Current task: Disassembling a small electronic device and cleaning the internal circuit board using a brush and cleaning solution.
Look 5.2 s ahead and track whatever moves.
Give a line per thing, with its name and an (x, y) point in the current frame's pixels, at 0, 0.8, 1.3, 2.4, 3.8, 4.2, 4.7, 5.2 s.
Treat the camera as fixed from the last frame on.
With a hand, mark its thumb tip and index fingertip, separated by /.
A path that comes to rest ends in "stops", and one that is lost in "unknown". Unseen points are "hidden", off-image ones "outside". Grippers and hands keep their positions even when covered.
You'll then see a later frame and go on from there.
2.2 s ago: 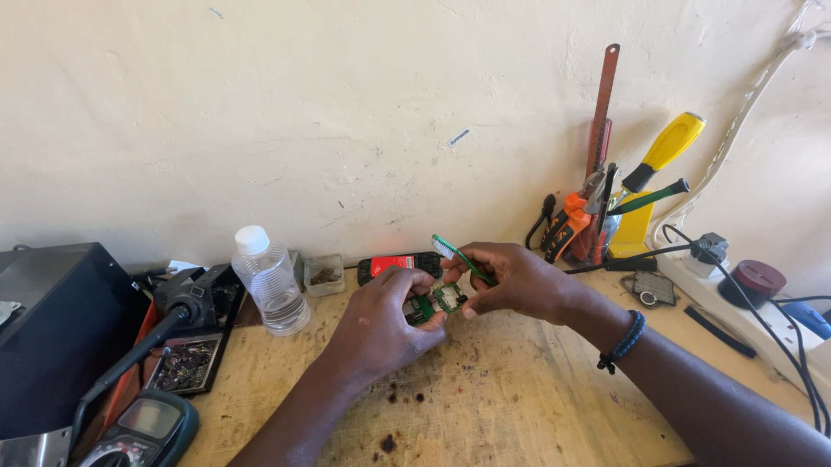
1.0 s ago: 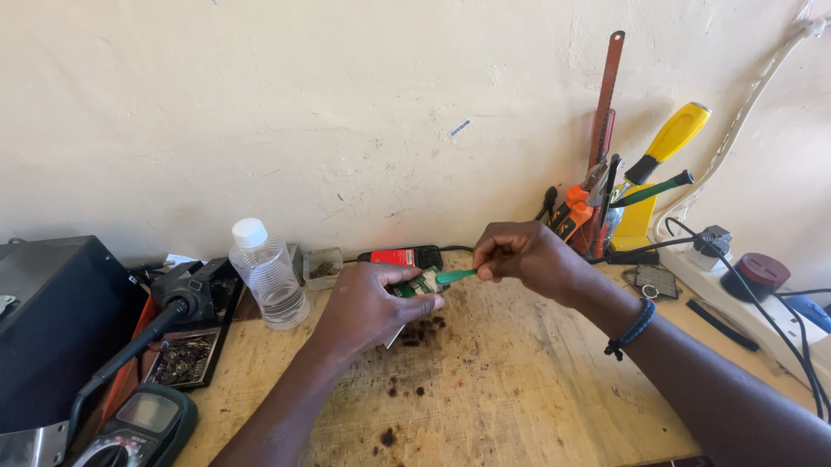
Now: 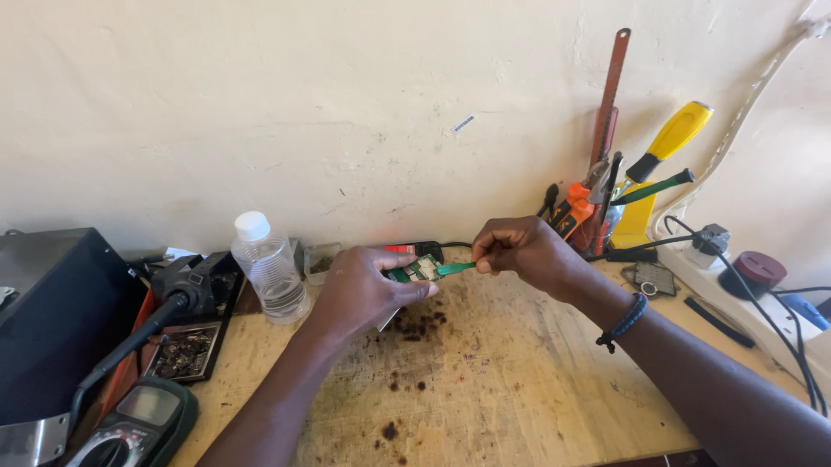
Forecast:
green toothbrush: (473, 266) (462, 273) (465, 273) (465, 272) (478, 255) (480, 236) stops
left hand: (435, 291)/(417, 260) (441, 293)/(424, 259) (443, 296)/(425, 258) (441, 302)/(430, 264) (425, 287)/(408, 248) (430, 284)/(414, 245) (443, 287)/(426, 243) (447, 290)/(436, 246)
right hand: (475, 269)/(475, 259) (463, 279)/(462, 268) (469, 277)/(464, 270) (470, 276)/(466, 270) (481, 258)/(481, 254) (487, 242)/(484, 238) (489, 239)/(480, 241) (487, 239)/(477, 244)

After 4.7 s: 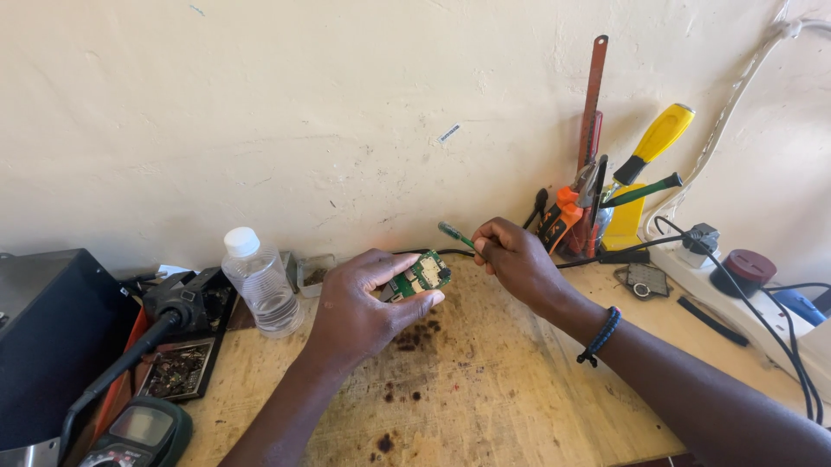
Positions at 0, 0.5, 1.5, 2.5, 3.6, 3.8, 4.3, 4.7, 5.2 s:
green phone circuit board with screen: (417, 278) (421, 280) (427, 286) (438, 304) (428, 292) stops
green toothbrush: (471, 244) (468, 246) (468, 248) (482, 253) (482, 272) stops
left hand: (436, 294)/(418, 251) (440, 298)/(427, 254) (441, 297)/(431, 258) (452, 345)/(452, 274) (439, 312)/(431, 264) (437, 310)/(435, 264) (435, 306)/(435, 253) (434, 303)/(438, 258) (427, 300)/(434, 266)
right hand: (482, 244)/(473, 247) (480, 245)/(470, 250) (479, 245)/(471, 251) (465, 254)/(462, 245) (460, 260)/(454, 269) (458, 272)/(454, 278) (460, 269)/(451, 273) (460, 269)/(449, 272) (458, 261)/(448, 271)

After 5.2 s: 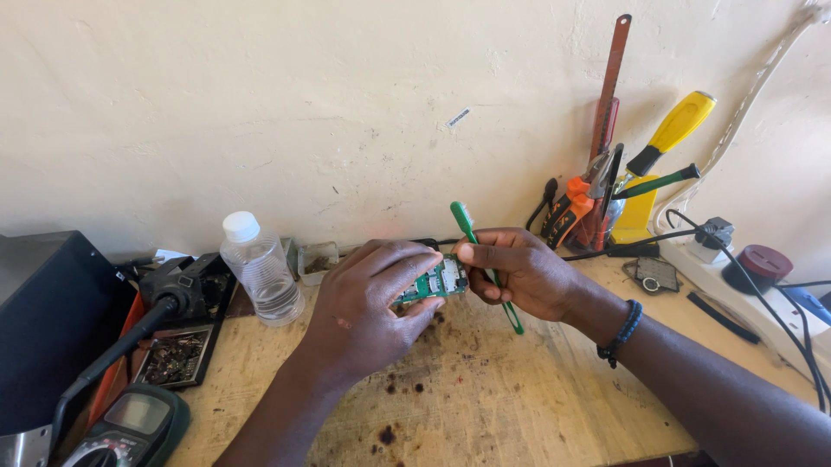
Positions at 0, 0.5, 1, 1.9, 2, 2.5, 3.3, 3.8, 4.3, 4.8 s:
green phone circuit board with screen: (432, 282) (429, 234) (423, 232) (438, 232) (438, 232) (441, 234) (427, 227) (427, 243) (431, 248) (431, 252)
green toothbrush: (486, 265) (501, 249) (487, 268) (491, 264) (490, 264) (492, 265) (488, 264) (491, 259) stops
left hand: (432, 292)/(440, 257) (408, 245)/(398, 232) (420, 255)/(422, 245) (425, 267)/(426, 247) (424, 267)/(425, 248) (426, 268)/(428, 249) (421, 257)/(423, 237) (418, 257)/(428, 257) (420, 253)/(436, 263) (421, 249)/(436, 271)
right hand: (463, 253)/(453, 262) (477, 236)/(468, 235) (451, 264)/(450, 253) (460, 274)/(461, 262) (461, 274)/(462, 262) (461, 276)/(464, 264) (456, 272)/(456, 261) (450, 277)/(450, 254) (459, 265)/(451, 254) (458, 265)/(451, 254)

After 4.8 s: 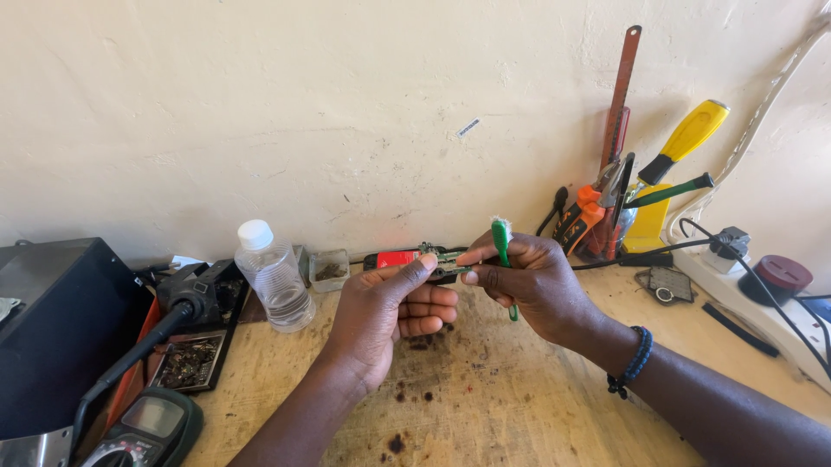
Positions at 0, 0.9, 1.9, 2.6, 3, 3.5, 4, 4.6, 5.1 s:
green phone circuit board with screen: (441, 261) (443, 269) (426, 275) (419, 269) (427, 269) (424, 268) (411, 276) (413, 280) (414, 282)
green toothbrush: (505, 265) (496, 246) (463, 235) (459, 237) (463, 238) (462, 242) (458, 246) (455, 254) (456, 257)
left hand: (431, 258)/(446, 279) (446, 274)/(441, 255) (416, 262)/(421, 251) (415, 255)/(417, 233) (418, 265)/(419, 244) (398, 251)/(413, 242) (390, 248)/(402, 242) (393, 259)/(401, 251) (401, 253)/(409, 285)
right hand: (468, 274)/(462, 263) (458, 257)/(459, 242) (428, 234)/(429, 230) (435, 237)/(436, 245) (442, 239)/(441, 247) (438, 240)/(436, 244) (434, 246)/(430, 249) (431, 252)/(430, 247) (423, 268)/(417, 266)

